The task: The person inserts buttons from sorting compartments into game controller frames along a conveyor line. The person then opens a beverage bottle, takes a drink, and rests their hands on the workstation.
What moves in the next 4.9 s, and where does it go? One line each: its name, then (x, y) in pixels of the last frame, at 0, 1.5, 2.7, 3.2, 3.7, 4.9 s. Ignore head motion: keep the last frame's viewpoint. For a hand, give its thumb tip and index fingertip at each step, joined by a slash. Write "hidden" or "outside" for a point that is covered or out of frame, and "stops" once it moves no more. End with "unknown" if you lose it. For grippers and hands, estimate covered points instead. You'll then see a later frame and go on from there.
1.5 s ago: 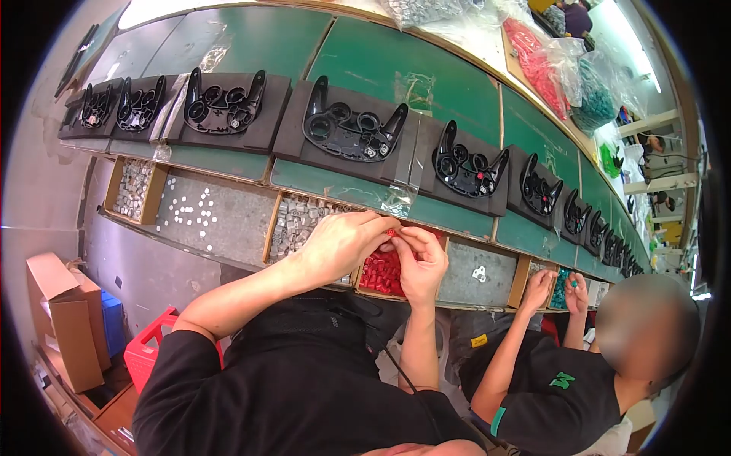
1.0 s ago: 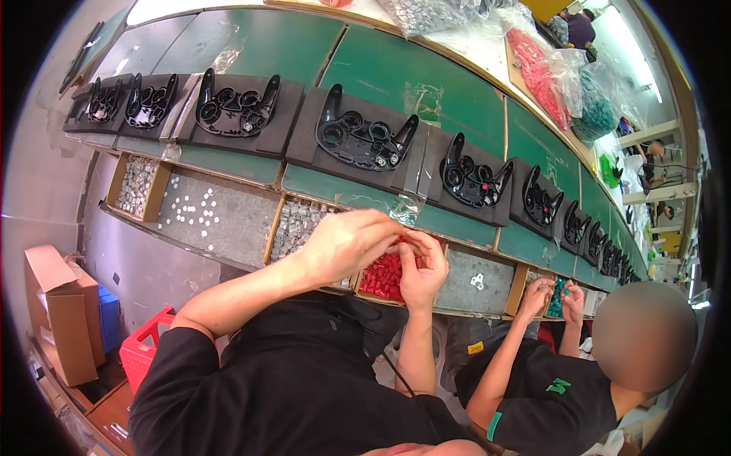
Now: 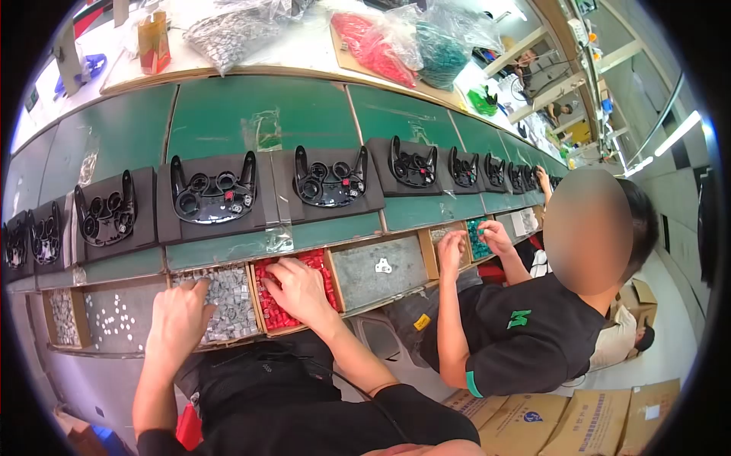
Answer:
gray button: hidden hidden (199, 280) (181, 275) (175, 275) (139, 218)
left hand: (211, 306)/(202, 298) (217, 299)/(213, 289) (200, 294)/(192, 275) (185, 287)/(175, 266) (177, 283)/(168, 267) (137, 226)/(134, 213)
right hand: (266, 278)/(270, 270) (261, 275)/(264, 268) (243, 276)/(247, 270) (240, 279)/(243, 272) (239, 279)/(242, 272) (226, 281)/(229, 275)

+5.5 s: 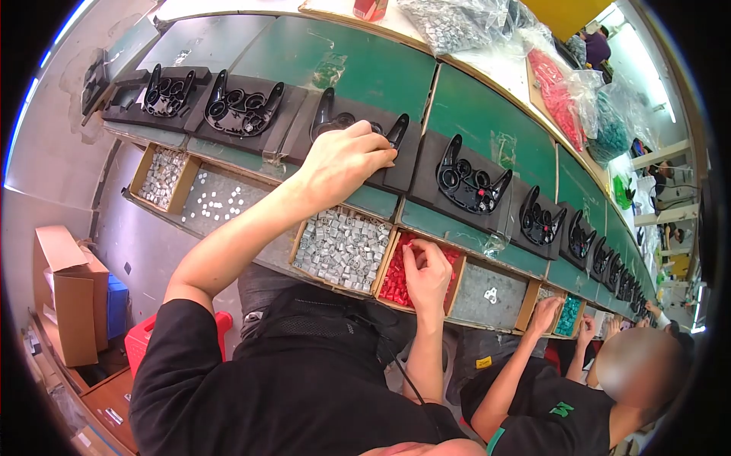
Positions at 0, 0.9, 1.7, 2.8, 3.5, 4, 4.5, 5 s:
red button: hidden (393, 240) (385, 235) hidden (374, 145) stops
left hand: (381, 169)/(391, 154) (378, 247)/(387, 234) (378, 235)/(386, 231) (362, 146)/(367, 137) (342, 145)/(346, 138) (304, 239)/(310, 226) (298, 234)/(302, 227) (303, 231)/(309, 220)
right hand: (406, 248)/(413, 245) (398, 248)/(410, 241) (393, 243)/(401, 238) (367, 245)/(373, 243) (357, 246)/(362, 242) (362, 238)/(367, 233) (366, 232)/(369, 225) (364, 229)/(367, 224)

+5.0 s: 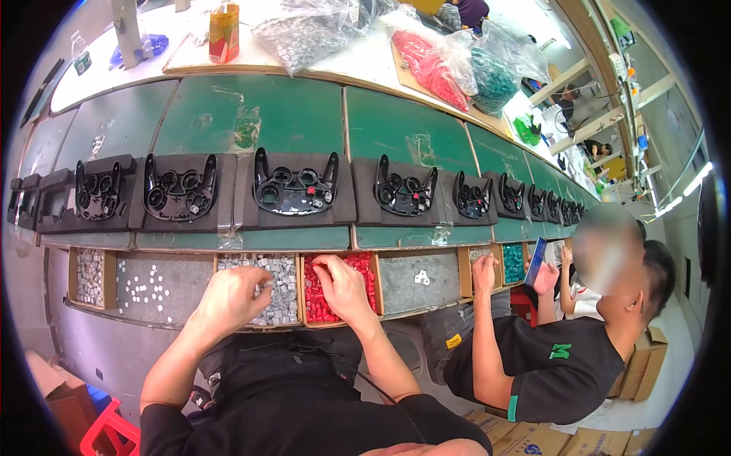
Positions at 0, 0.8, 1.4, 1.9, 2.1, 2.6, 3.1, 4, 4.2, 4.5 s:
gray button: hidden (253, 241) (241, 241) (197, 201) (205, 201) (207, 204) stops
red button: hidden hidden hidden hidden hidden hidden (275, 273) (265, 271) (247, 262) (233, 252)
left hand: (267, 290)/(267, 279) (253, 249)/(251, 233) (242, 252)/(239, 236) (196, 207)/(194, 190) (203, 211)/(204, 198) (198, 213)/(200, 205) (259, 286)/(258, 270) (256, 279)/(262, 264) (240, 270)/(245, 258) (227, 261)/(229, 247)
right hand: (316, 268)/(318, 263) (305, 267)/(306, 261) (300, 270)/(301, 264) (296, 270)/(297, 264) (294, 270)/(296, 264) (289, 270)/(290, 264) (282, 276)/(286, 265) (275, 278)/(279, 263) (282, 271)/(286, 263) (281, 273)/(283, 263)

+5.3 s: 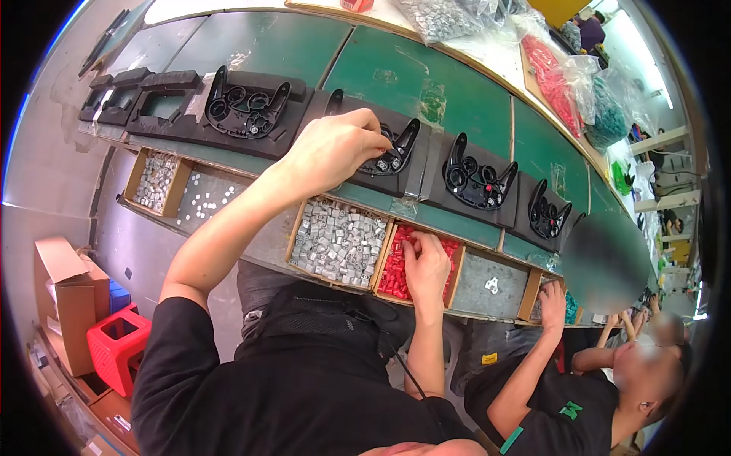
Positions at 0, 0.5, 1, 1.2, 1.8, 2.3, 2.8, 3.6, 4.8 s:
gray button: hidden hidden hidden hidden hidden (370, 221) (358, 206) (308, 118) hidden
left hand: (378, 153)/(382, 144) (379, 151)/(383, 144) (330, 248)/(326, 239) (331, 244)/(332, 234) (349, 246)/(348, 231) (355, 227)/(356, 208) (343, 211)/(342, 194) (288, 124)/(287, 109) (344, 251)/(348, 234)
right hand: (408, 242)/(413, 235) (405, 241)/(411, 233) (407, 238)/(411, 232) (407, 237)/(412, 232) (406, 235)/(411, 230) (403, 236)/(407, 230) (399, 233)/(402, 228) (390, 233)/(394, 227) (377, 235)/(380, 226)

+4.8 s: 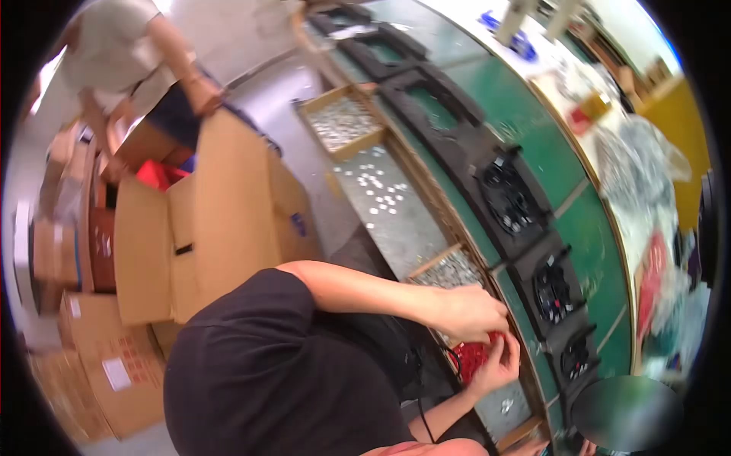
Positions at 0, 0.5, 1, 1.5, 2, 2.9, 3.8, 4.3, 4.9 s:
red button: hidden hidden (520, 292) (507, 278) (508, 254) hidden (540, 253) stops
left hand: (485, 341)/(494, 330) (501, 344)/(502, 334) (517, 299)/(527, 286) (515, 290)/(525, 278) (512, 267)/(519, 260) (531, 242)/(534, 237) (519, 263)/(527, 258) (524, 267)/(528, 259) (470, 346)/(473, 337)
right hand: (498, 337)/(504, 332) (517, 335)/(516, 331) (518, 331)/(515, 326) (504, 328)/(508, 323) (501, 327)/(503, 322) (497, 324)/(500, 321) (495, 321)/(499, 319) (500, 323)/(502, 319) (494, 350)/(502, 351)

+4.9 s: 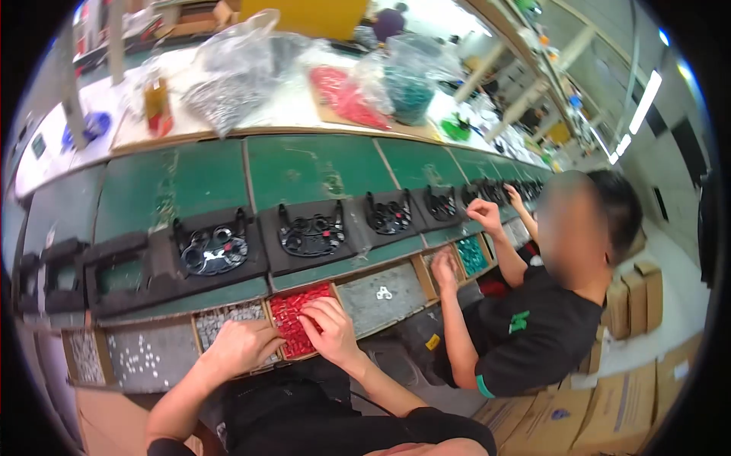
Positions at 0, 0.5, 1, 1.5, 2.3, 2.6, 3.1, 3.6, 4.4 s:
left hand: (281, 344)/(275, 339) (275, 327)/(274, 324) (275, 325)/(271, 318) (298, 341)/(289, 340) (360, 349)/(326, 343) unknown
right hand: (302, 318)/(305, 311) (303, 325)/(313, 319) (304, 329)/(314, 321) (298, 325)/(311, 321) (309, 321)/(313, 305) (313, 319)/(320, 303) (306, 317)/(310, 302) (307, 318)/(309, 302) (334, 315)/(339, 297)

